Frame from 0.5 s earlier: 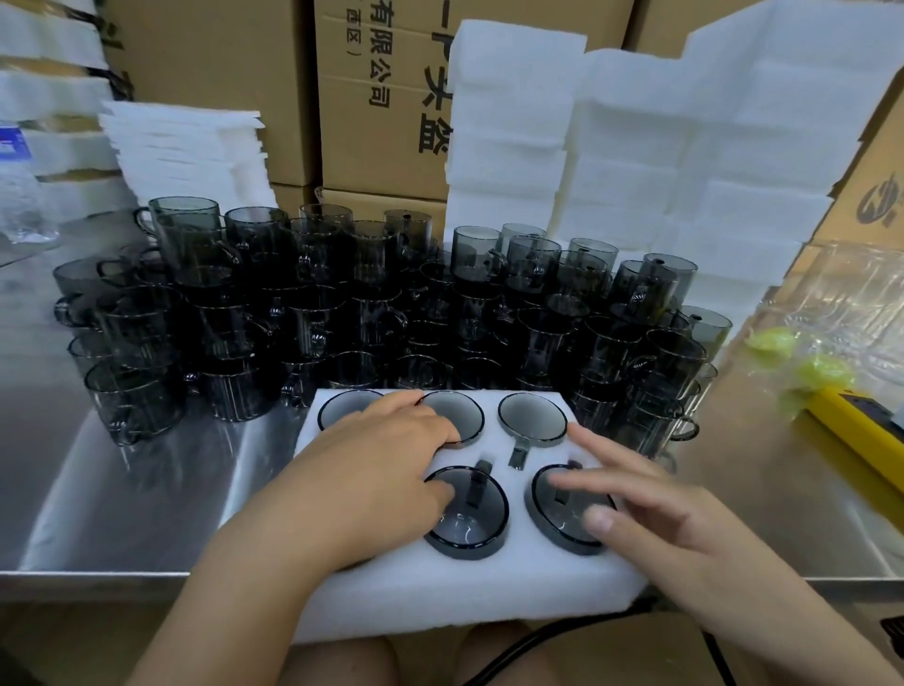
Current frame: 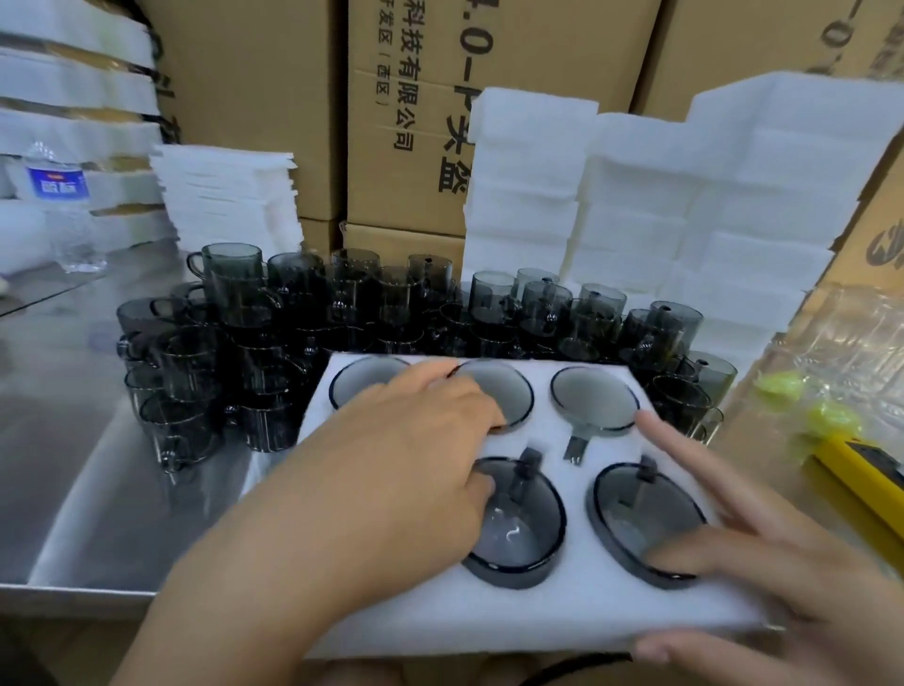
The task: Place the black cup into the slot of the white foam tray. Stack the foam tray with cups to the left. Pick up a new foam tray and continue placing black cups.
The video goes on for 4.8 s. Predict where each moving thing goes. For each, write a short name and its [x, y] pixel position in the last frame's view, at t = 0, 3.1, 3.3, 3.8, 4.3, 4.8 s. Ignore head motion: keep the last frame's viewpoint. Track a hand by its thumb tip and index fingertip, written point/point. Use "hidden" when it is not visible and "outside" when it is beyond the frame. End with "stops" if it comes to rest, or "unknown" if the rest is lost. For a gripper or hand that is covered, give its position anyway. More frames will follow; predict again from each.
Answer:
white foam tray filled with black cups: [516, 502] [317, 240] [317, 240] [317, 240] hidden hidden
white foam tray: [534, 120] [534, 120] [518, 123] [512, 15] [431, 405] [443, 540]

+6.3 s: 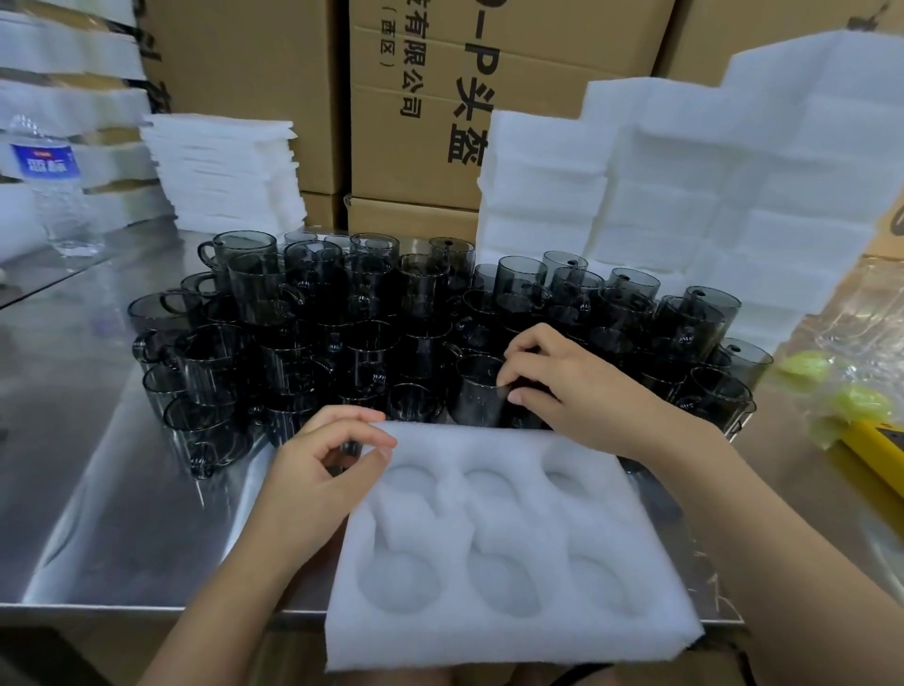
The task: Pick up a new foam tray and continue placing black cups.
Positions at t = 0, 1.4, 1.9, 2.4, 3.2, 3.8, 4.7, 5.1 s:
black glass cup: [477, 390] [415, 446] [411, 450] [405, 457] stops
black glass cup: [471, 407] [471, 407] [471, 407] [471, 407] [471, 407] [432, 400] [484, 414] [497, 435]
left hand: [381, 452]/[398, 453] [367, 441]/[380, 431] [366, 444]/[382, 429] [370, 437]/[388, 433] [374, 446]/[401, 437] [384, 461]/[402, 438] stops
right hand: [509, 390]/[497, 392] [377, 421]/[381, 393] [360, 468]/[358, 393] [355, 503]/[350, 419] [445, 400]/[415, 390] [454, 404]/[451, 409] [467, 401]/[500, 380] [467, 431]/[456, 386]

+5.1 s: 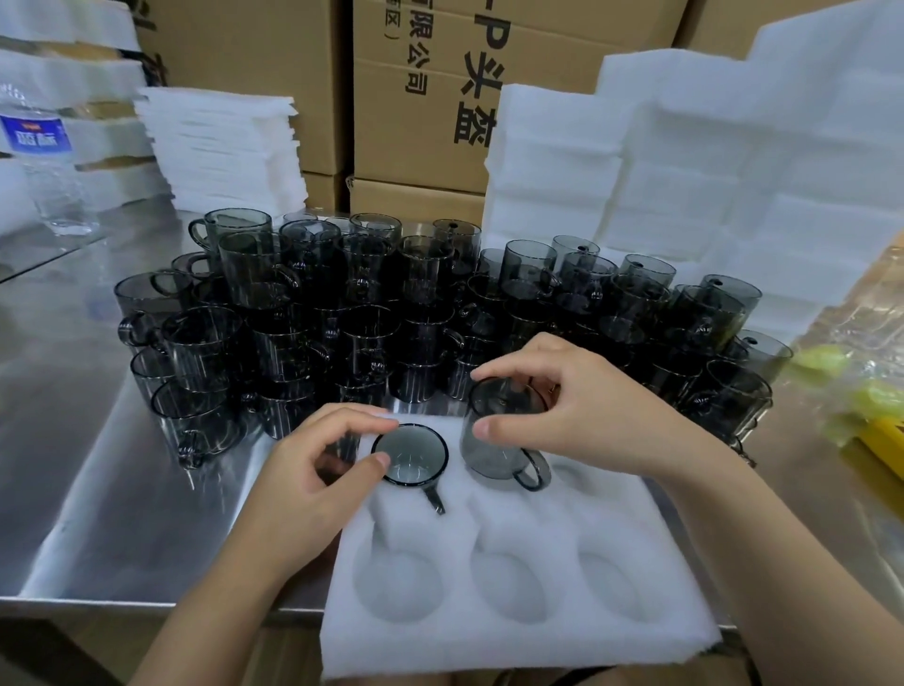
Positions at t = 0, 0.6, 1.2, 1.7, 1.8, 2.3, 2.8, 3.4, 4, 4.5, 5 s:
black glass cup: [503, 431] [501, 453] [508, 453] stops
black glass cup: hidden hidden [531, 398] [531, 398] [531, 398] [537, 400] [543, 401] [636, 411] [646, 475] [629, 472] [625, 473]
left hand: [376, 457]/[401, 433] [395, 456]/[406, 404] [574, 469]/[566, 394] [574, 447]/[537, 426] [568, 441]/[529, 433] [535, 406]/[513, 421] [518, 396]/[502, 423] [580, 400]/[573, 396] [609, 477]/[602, 420] [577, 474]/[596, 383] [587, 454]/[587, 392]
right hand: [470, 425]/[458, 376] [468, 488]/[453, 405] [551, 504]/[510, 439] [565, 460]/[534, 452] [567, 457]/[533, 445] [568, 460]/[534, 440] [568, 463]/[533, 445] [594, 447]/[666, 343] [637, 468]/[635, 499] [605, 469]/[623, 515] [613, 457]/[616, 417]

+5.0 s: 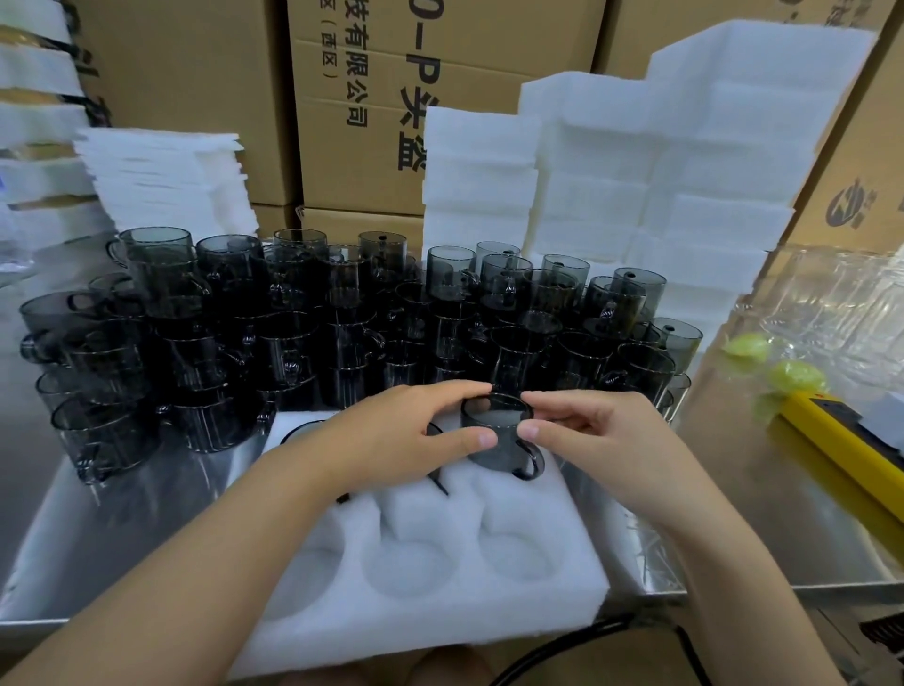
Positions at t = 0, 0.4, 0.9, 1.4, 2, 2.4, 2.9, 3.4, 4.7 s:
black glass cup: hidden hidden [515, 355] [515, 355] [515, 355] [497, 341] [480, 311] [440, 350] [295, 518]
left hand: [495, 433]/[501, 378] [498, 454]/[493, 401] [492, 448]/[504, 407] [511, 469]/[514, 393] [512, 466]/[517, 391] [445, 398]/[486, 398] [426, 357]/[443, 328] [416, 353]/[429, 321] [318, 420]/[375, 408]
right hand: [515, 431]/[517, 393] [515, 448]/[508, 408] [508, 457]/[509, 430] [498, 457]/[506, 409] [519, 347]/[522, 330] [477, 343]/[488, 338] [447, 345]/[460, 346] [412, 379]/[445, 317] [174, 599]/[284, 422]

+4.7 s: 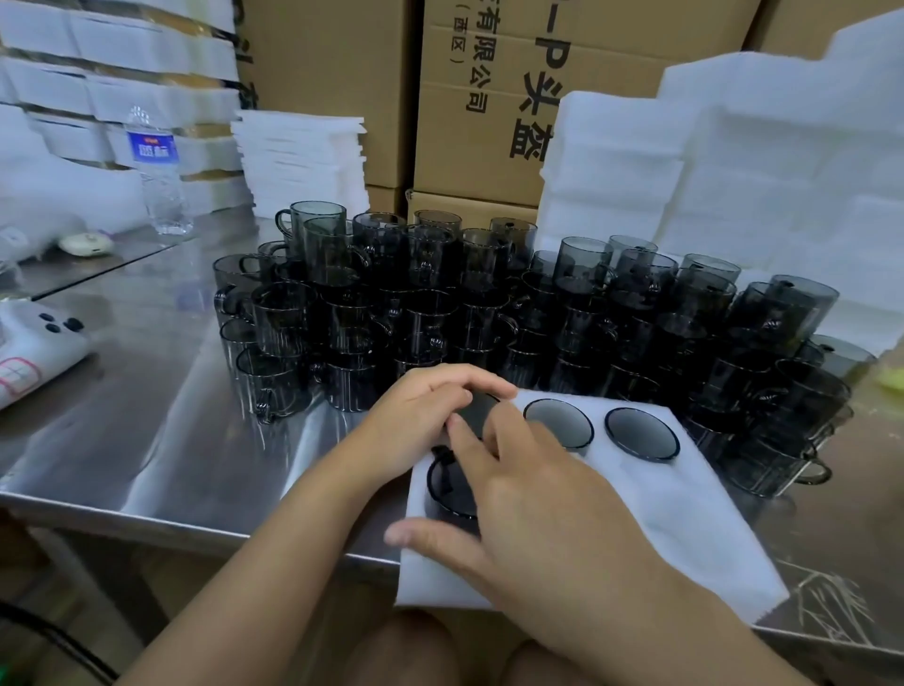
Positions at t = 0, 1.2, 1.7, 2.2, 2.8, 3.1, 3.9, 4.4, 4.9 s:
black glass cup: [459, 485] [479, 480] stops
black glass cup: [626, 385] [626, 385] [624, 375] [644, 319] [589, 336] [584, 344] [615, 460] [592, 483] [586, 483]
left hand: [464, 396]/[517, 392] [465, 400]/[517, 391] [470, 411]/[523, 414] [537, 454]/[558, 391] [542, 441]/[550, 383] [535, 439]/[544, 389] [532, 430]/[543, 391] stops
right hand: [383, 538]/[441, 393] [643, 378]/[633, 397] [623, 382]/[641, 398] [676, 286]/[653, 302] [593, 314]/[608, 344] [574, 348]/[620, 370] [577, 506]/[557, 388] [556, 526]/[521, 410] [559, 518]/[527, 420]

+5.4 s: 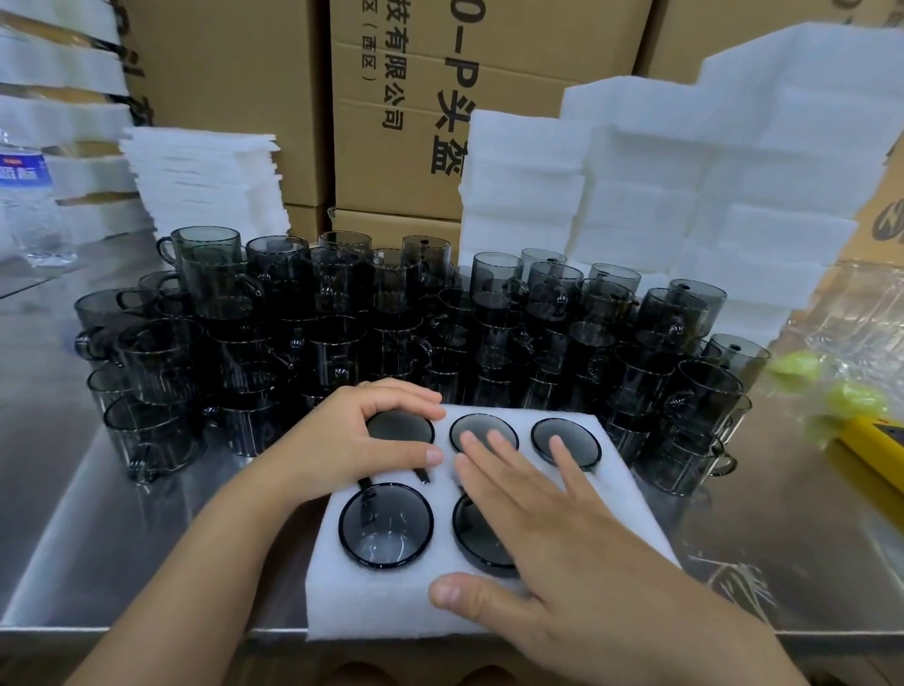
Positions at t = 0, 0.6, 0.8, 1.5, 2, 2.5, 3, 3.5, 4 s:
black glass cup: [603, 307] [603, 307] [610, 307] [587, 285] [521, 399] [527, 395] [515, 381] [560, 375] [639, 529]
left hand: [441, 459]/[453, 418] [436, 439]/[450, 418] [435, 438]/[452, 417] [435, 437]/[452, 415] [440, 438]/[458, 427] [497, 375]/[505, 338] [505, 407]/[509, 326] [534, 477]/[529, 343] [519, 516]/[551, 418]
right hand: [439, 605]/[441, 431] [632, 304]/[627, 270] [600, 322]/[604, 294] [576, 323]/[589, 321] [495, 433]/[502, 386] [502, 440]/[514, 319] [516, 429]/[518, 321] [523, 392]/[583, 292] [598, 551]/[559, 459]

